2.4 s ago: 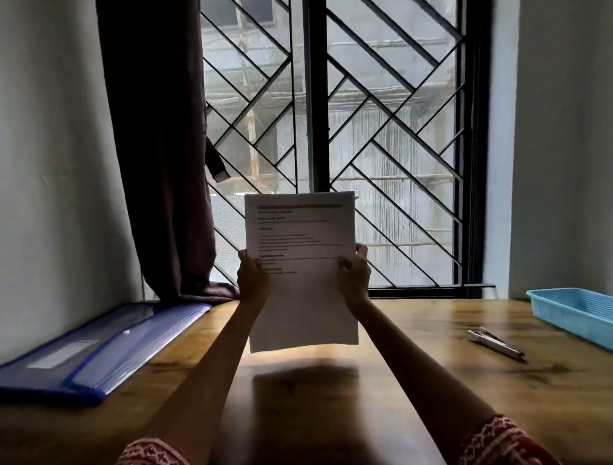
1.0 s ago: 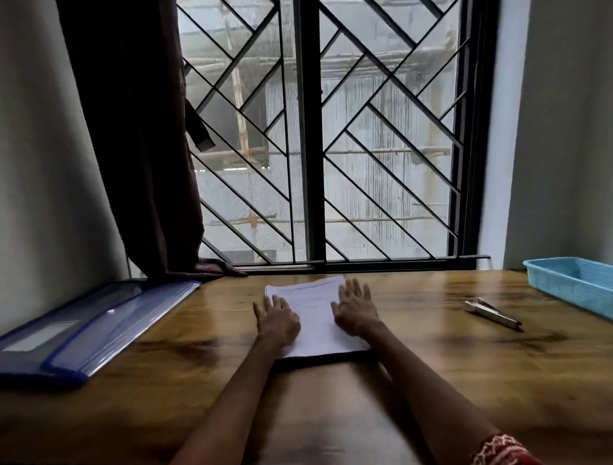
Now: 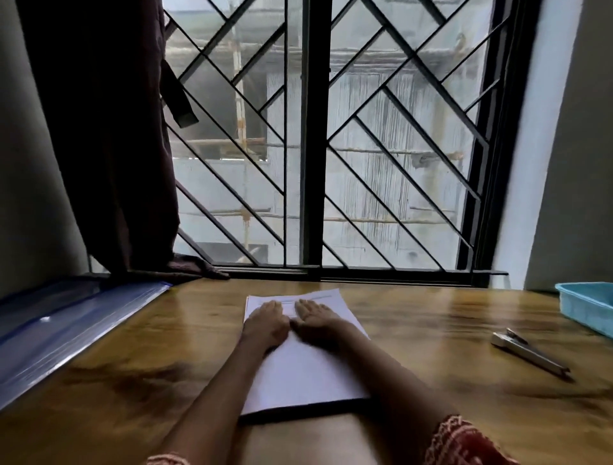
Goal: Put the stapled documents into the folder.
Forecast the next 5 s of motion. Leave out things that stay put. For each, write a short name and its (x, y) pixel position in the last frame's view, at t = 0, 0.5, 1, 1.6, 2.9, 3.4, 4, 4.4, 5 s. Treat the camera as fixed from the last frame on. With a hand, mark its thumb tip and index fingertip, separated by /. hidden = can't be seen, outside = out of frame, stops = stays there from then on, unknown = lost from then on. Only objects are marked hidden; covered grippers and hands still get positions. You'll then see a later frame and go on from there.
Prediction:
clear plastic folder with blue trim: (57, 331) (57, 331) (57, 331) (57, 331) (142, 355) (149, 355) (100, 362) (91, 366) (70, 367)
left hand: (281, 312)/(273, 303) (284, 312)/(254, 289) (256, 332)/(237, 316) (33, 370)/(0, 353) (116, 365)/(118, 350) (98, 369)/(97, 365) (192, 314)/(202, 337) (223, 310)/(216, 331) (206, 315)/(203, 321)
right hand: (293, 317)/(302, 301) (320, 313)/(321, 294) (342, 328)/(353, 319) (148, 355)/(161, 311) (147, 373)/(167, 356) (158, 320)/(171, 320) (235, 293)/(243, 316) (346, 341)/(370, 326) (231, 344)/(247, 318)

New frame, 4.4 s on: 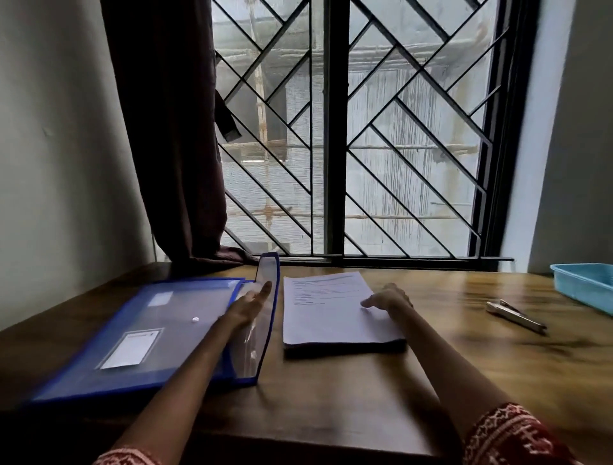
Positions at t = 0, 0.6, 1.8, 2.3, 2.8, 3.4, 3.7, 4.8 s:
clear plastic folder with blue trim: (163, 333) (149, 333) (179, 323) (182, 324) (182, 326) (182, 325) (181, 323) (175, 315)
white stapled document with short text: (335, 308) (341, 310) (407, 305) (366, 214) (290, 304) (291, 313) (304, 306) (275, 313)
left hand: (273, 280)/(265, 298) (261, 283)/(256, 291) (317, 320)/(282, 305) (316, 318)/(283, 307) (240, 324)/(243, 331) (234, 320)/(236, 325) (257, 326)/(232, 320) (180, 270)/(192, 270)
right hand: (364, 307)/(383, 297) (278, 306)/(287, 290) (451, 287)/(448, 282) (397, 214)/(405, 220) (330, 302)/(330, 298) (314, 305)/(318, 299) (337, 294)/(330, 280) (306, 300)/(303, 283)

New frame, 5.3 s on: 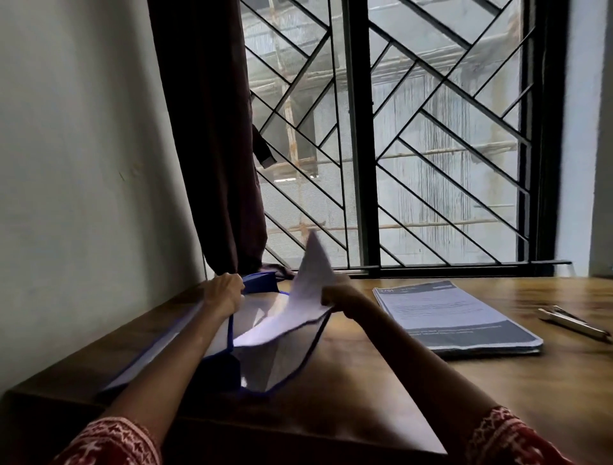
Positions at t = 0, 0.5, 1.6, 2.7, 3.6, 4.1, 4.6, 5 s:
clear plastic folder with blue trim: (206, 336) (211, 338) (243, 342) (238, 350) (242, 350) (245, 350) (253, 346) (244, 348)
white stapled document with short text: (292, 312) (290, 314) (253, 337) (247, 340) (234, 346) (235, 347) (247, 341) (247, 341)
left hand: (237, 289)/(240, 280) (242, 290)/(245, 283) (206, 307)/(198, 307) (178, 340)/(192, 332) (187, 340)/(188, 330) (189, 342)/(194, 336) (216, 319)/(213, 305) (344, 302)/(347, 298)
right hand: (316, 291)/(320, 285) (321, 309)/(317, 298) (288, 337)/(285, 322) (287, 330)/(277, 317) (265, 336)/(256, 336) (259, 332)/(261, 342) (341, 308)/(341, 302) (351, 330)/(349, 331)

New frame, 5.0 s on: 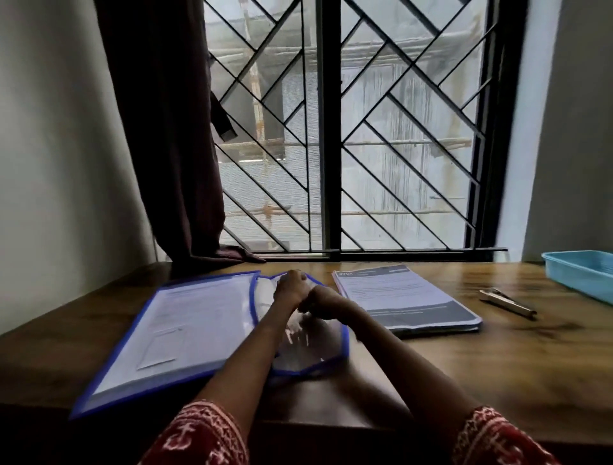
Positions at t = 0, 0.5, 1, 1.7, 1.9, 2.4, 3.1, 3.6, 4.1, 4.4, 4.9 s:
clear plastic folder with blue trim: (192, 334) (202, 331) (203, 331) (216, 324) (216, 324) (201, 335) (199, 333) (196, 335) (188, 327) (176, 337) (158, 339)
stapled document with dark header and footer: (402, 299) (391, 300) (404, 295) (390, 223) (392, 231) (401, 221) (390, 255) (358, 254) (315, 267) (278, 286) (275, 293)
left hand: (302, 285)/(305, 281) (341, 295)/(318, 294) (337, 295)/(341, 291) (355, 253)/(349, 242) (373, 283)/(354, 266) (326, 294)/(321, 291) (282, 286)/(286, 278) (272, 311)/(243, 293) (223, 254)/(207, 262) (216, 273)/(206, 279) (198, 293)/(188, 301)
right hand: (307, 313)/(305, 314) (412, 278)/(425, 271) (436, 281)/(439, 280) (428, 230)/(432, 231) (418, 248)/(424, 247) (428, 240)/(429, 242) (362, 292)/(349, 290) (344, 292)/(342, 290) (332, 293)/(322, 298) (314, 314)/(309, 310) (317, 319)/(311, 317)

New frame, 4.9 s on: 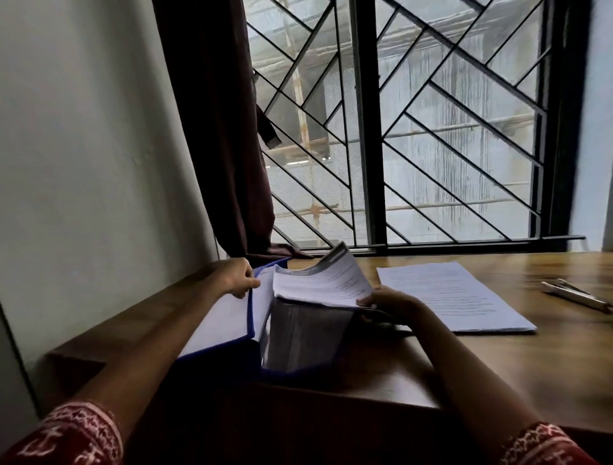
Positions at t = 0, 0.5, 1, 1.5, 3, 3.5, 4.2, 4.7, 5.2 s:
clear plastic folder with blue trim: (225, 321) (222, 326) (211, 323) (215, 322) (253, 317) (268, 316) (271, 314) stops
stapled document with dark header and footer: (321, 283) (306, 288) (298, 293) (297, 295) (298, 302) (290, 304) (252, 314) (246, 312) (250, 314)
left hand: (255, 283)/(247, 289) (258, 281)/(249, 282) (247, 276)/(234, 278) (256, 275)/(246, 284) (277, 269)/(277, 287) (215, 317)/(215, 317) (216, 311)/(214, 306) (215, 313)/(215, 308) (222, 312)/(217, 308)
right hand: (361, 308)/(356, 306) (344, 291)/(342, 286) (334, 297)/(330, 295) (330, 301)/(327, 298) (329, 305)/(323, 297) (344, 303)/(336, 295) (303, 302)/(294, 299) (296, 298)/(287, 295) (307, 292)/(299, 299)

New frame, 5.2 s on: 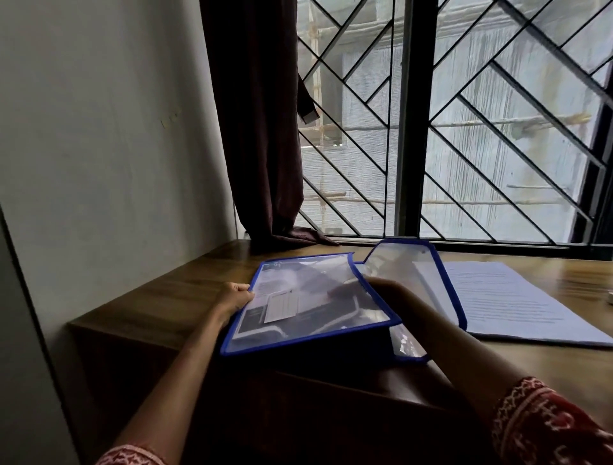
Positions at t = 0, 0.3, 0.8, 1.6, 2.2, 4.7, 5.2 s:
clear plastic folder with blue trim: (306, 303) (305, 306) (309, 301) (311, 305) (298, 302) (294, 307) (297, 296)
stapled document with dark header and footer: (302, 302) (301, 302) (315, 296) stops
white stapled document with dense text: (517, 302) (517, 302) (517, 302) (517, 302) (517, 302) (448, 244) (429, 257)
left hand: (254, 295)/(247, 290) (251, 296)/(253, 297) (265, 288)/(258, 290) (312, 289)/(294, 275) (448, 267)/(426, 266) (365, 280)/(355, 274) (343, 251)/(319, 253)
right hand: (351, 282)/(341, 289) (358, 288)/(358, 279) (358, 294)/(353, 271) (370, 304)/(360, 284) (504, 264)/(499, 258) (436, 279)/(436, 287) (428, 287)/(425, 291)

